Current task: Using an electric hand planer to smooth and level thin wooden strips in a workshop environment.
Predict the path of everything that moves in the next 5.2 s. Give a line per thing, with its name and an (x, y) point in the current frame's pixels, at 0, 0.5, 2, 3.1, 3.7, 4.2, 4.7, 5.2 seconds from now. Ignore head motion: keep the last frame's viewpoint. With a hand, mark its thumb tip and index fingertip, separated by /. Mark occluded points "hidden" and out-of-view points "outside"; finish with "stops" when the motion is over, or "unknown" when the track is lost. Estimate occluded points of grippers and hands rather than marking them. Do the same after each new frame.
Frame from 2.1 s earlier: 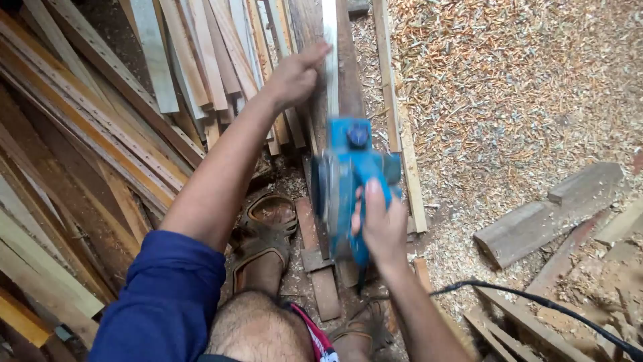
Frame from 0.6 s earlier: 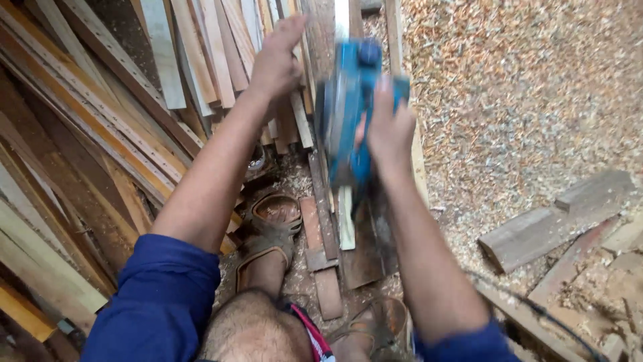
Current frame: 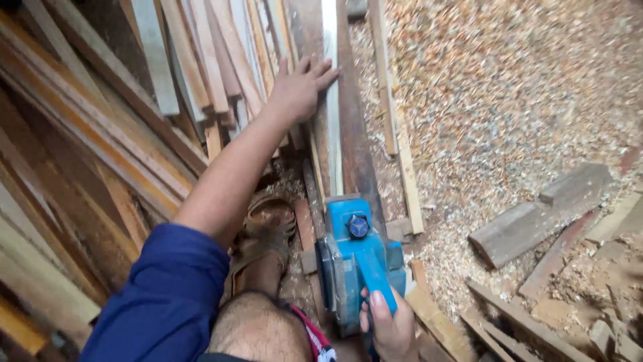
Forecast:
blue electric hand planer: (362, 266) (345, 103) (382, 250) (345, 58) (363, 242) (335, 81) outside (339, 113)
pale cream wooden strip: (333, 101) (339, 119) (346, 121) (343, 101) (344, 95) (333, 105) stops
left hand: (310, 90)/(338, 67) (271, 68)/(290, 24) (352, 102)/(348, 76) (263, 38)/(258, 0) (316, 76)/(346, 54) (261, 50)/outside (245, 64)/(257, 15) (255, 43)/outside
right hand: (376, 295)/(365, 295) (366, 67)/(350, 98) (406, 266)/(386, 267) (368, 1)/(351, 40) (386, 268)/(373, 276) (354, 44)/(345, 80) outside (361, 89)/(349, 119)

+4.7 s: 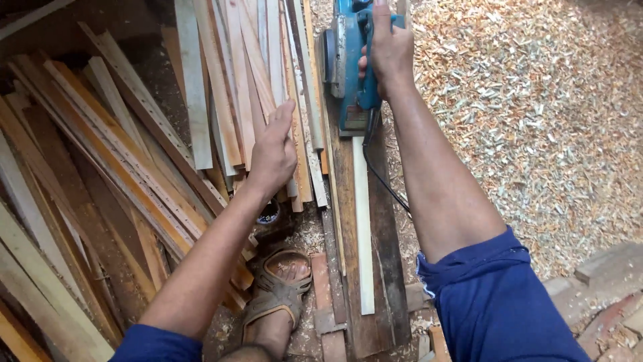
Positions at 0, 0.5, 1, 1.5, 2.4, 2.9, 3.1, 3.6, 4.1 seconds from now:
blue electric hand planer: (360, 58) (367, 189) (353, 65) (436, 224) (426, 240) (426, 240) (426, 240) (447, 233) (445, 228)
pale cream wooden strip: (361, 181) (361, 181) (361, 181) (361, 206) (255, 82) (245, 70) stops
left hand: (280, 141)/(295, 100) (290, 125)/(308, 85) (285, 145)/(291, 121) (358, 229)/(355, 237) (260, 172)/(247, 144) (212, 190)/(216, 179) (272, 239)/(265, 216) (288, 237)/(271, 241) (291, 247)/(273, 233)
right hand: outside/(364, 42) (390, 177)/(376, 200) (379, 7)/(365, 45) (509, 198)/(475, 206) (254, 216)/(270, 182) (244, 183)/(251, 169) (299, 258)/(302, 245) (482, 236)/(512, 236) (482, 200)/(483, 210)

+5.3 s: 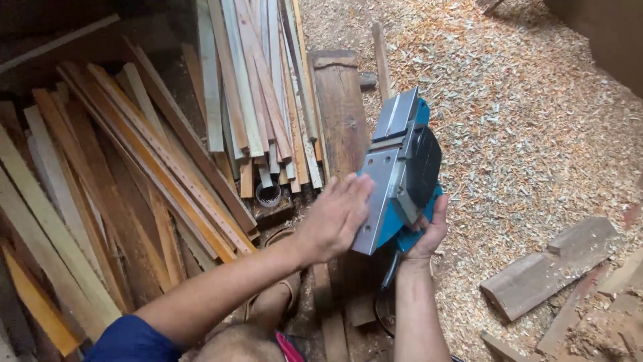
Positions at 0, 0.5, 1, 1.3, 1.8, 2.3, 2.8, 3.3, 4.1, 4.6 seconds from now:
blue electric hand planer: (402, 173) (378, 192) (418, 207) (420, 200) (419, 205) (419, 205) (419, 205) (419, 205) (420, 202) (420, 211)
orange wooden strip: (171, 161) (171, 161) (171, 161) (171, 161) (165, 165) (195, 159) (354, 166) (353, 155) (353, 164) (348, 170)
left hand: (362, 211)/(372, 185) (359, 122)/(361, 124) (315, 170)/(309, 169) (290, 189)/(290, 192) (172, 186)/(164, 181) (199, 162)/(198, 155) (350, 182)/(346, 179) (358, 168)/(350, 166) (356, 142)/(364, 146) (360, 187)/(357, 162)
right hand: (450, 196)/(426, 203) (437, 198)/(410, 208) (452, 182)/(451, 189) (453, 177)/(444, 182) (224, 210)/(229, 193) (246, 245)/(239, 249) (353, 253)/(352, 244) (359, 254)/(359, 242) (483, 176)/(451, 180) (468, 173)/(443, 187)

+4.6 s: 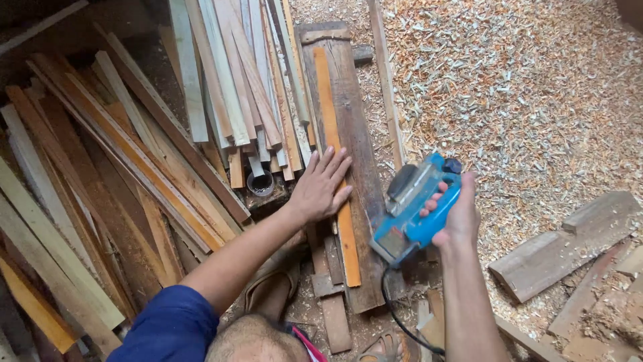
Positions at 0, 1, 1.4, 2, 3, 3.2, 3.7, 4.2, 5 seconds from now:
blue electric hand planer: (417, 209) (351, 217) (361, 296) (326, 118) (360, 296) (348, 264) (321, 105) (343, 82) (400, 196)
orange wooden strip: (337, 169) (334, 141) (333, 141) (319, 139) (322, 130) (320, 126) (317, 138) (317, 138) (379, 57)
left hand: (351, 187)/(348, 159) (331, 120)/(335, 108) (334, 117)/(337, 105) (248, 68)/(259, 62) (314, 109)/(329, 93) (305, 110)/(327, 92) (244, 83)/(247, 42) (268, 93)/(268, 90) (368, 87)/(380, 53)
right hand: (470, 173)/(442, 188) (363, 212)/(349, 220) (375, 326)/(365, 330) (330, 79)/(322, 108) (377, 325)/(365, 331) (359, 278)/(347, 289) (326, 58)/(318, 93) (364, 19)/(345, 53) (437, 157)/(412, 177)

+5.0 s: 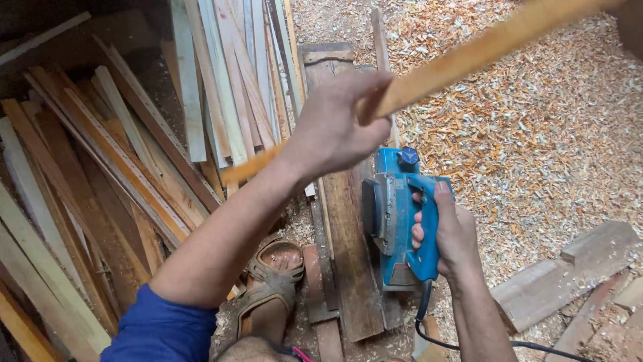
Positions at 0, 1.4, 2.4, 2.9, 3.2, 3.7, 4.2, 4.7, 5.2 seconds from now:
blue electric hand planer: (404, 216) (358, 237) (333, 147) (322, 68) (386, 193) (390, 239) (359, 297) (342, 193) (315, 48)
orange wooden strip: (397, 96) (336, 155) (333, 167) (333, 167) (335, 169) (341, 168) (336, 159) stops
left hand: (383, 119)/(395, 89) (315, 136)/(335, 113) (275, 96)/(280, 70) (264, 104)/(266, 98) (345, 158)/(326, 163) (347, 155)/(329, 164) (339, 130)/(330, 109) (287, 94)/(287, 82) (280, 129)/(281, 118)
right hand: (443, 183)/(418, 201) (374, 234)/(358, 242) (349, 122)/(340, 148) (343, 20)/(335, 54) (412, 159)/(394, 180) (414, 230)/(394, 241) (380, 332)/(368, 338) (357, 188)/(347, 209) outside/(319, 39)

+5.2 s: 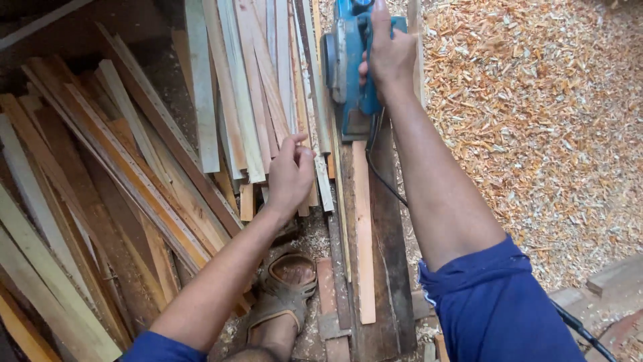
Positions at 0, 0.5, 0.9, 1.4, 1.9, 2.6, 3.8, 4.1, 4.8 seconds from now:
blue electric hand planer: (362, 62) (444, 244) (430, 291) (472, 338) (426, 328) (386, 295) (456, 237) (458, 270) (456, 270)
orange wooden strip: (362, 191) (366, 194) (364, 206) (497, 328) (376, 203) (375, 183) (368, 207) (371, 216) (365, 225)
left hand: (308, 152)/(310, 136) (376, 189)/(355, 167) (359, 193)/(364, 187) (451, 303)/(490, 295) (371, 169)/(392, 152) (377, 137)/(384, 122) (378, 217)/(359, 218) (375, 218)/(369, 210) (373, 238)/(355, 220)
right hand: (378, 4)/(367, 51) (486, 213)/(455, 225) (468, 254)/(437, 284) (503, 317)/(484, 334) (456, 341)/(429, 336) (407, 313)/(391, 322) (539, 207)/(496, 214) (547, 263)/(504, 258) (542, 257)/(498, 256)

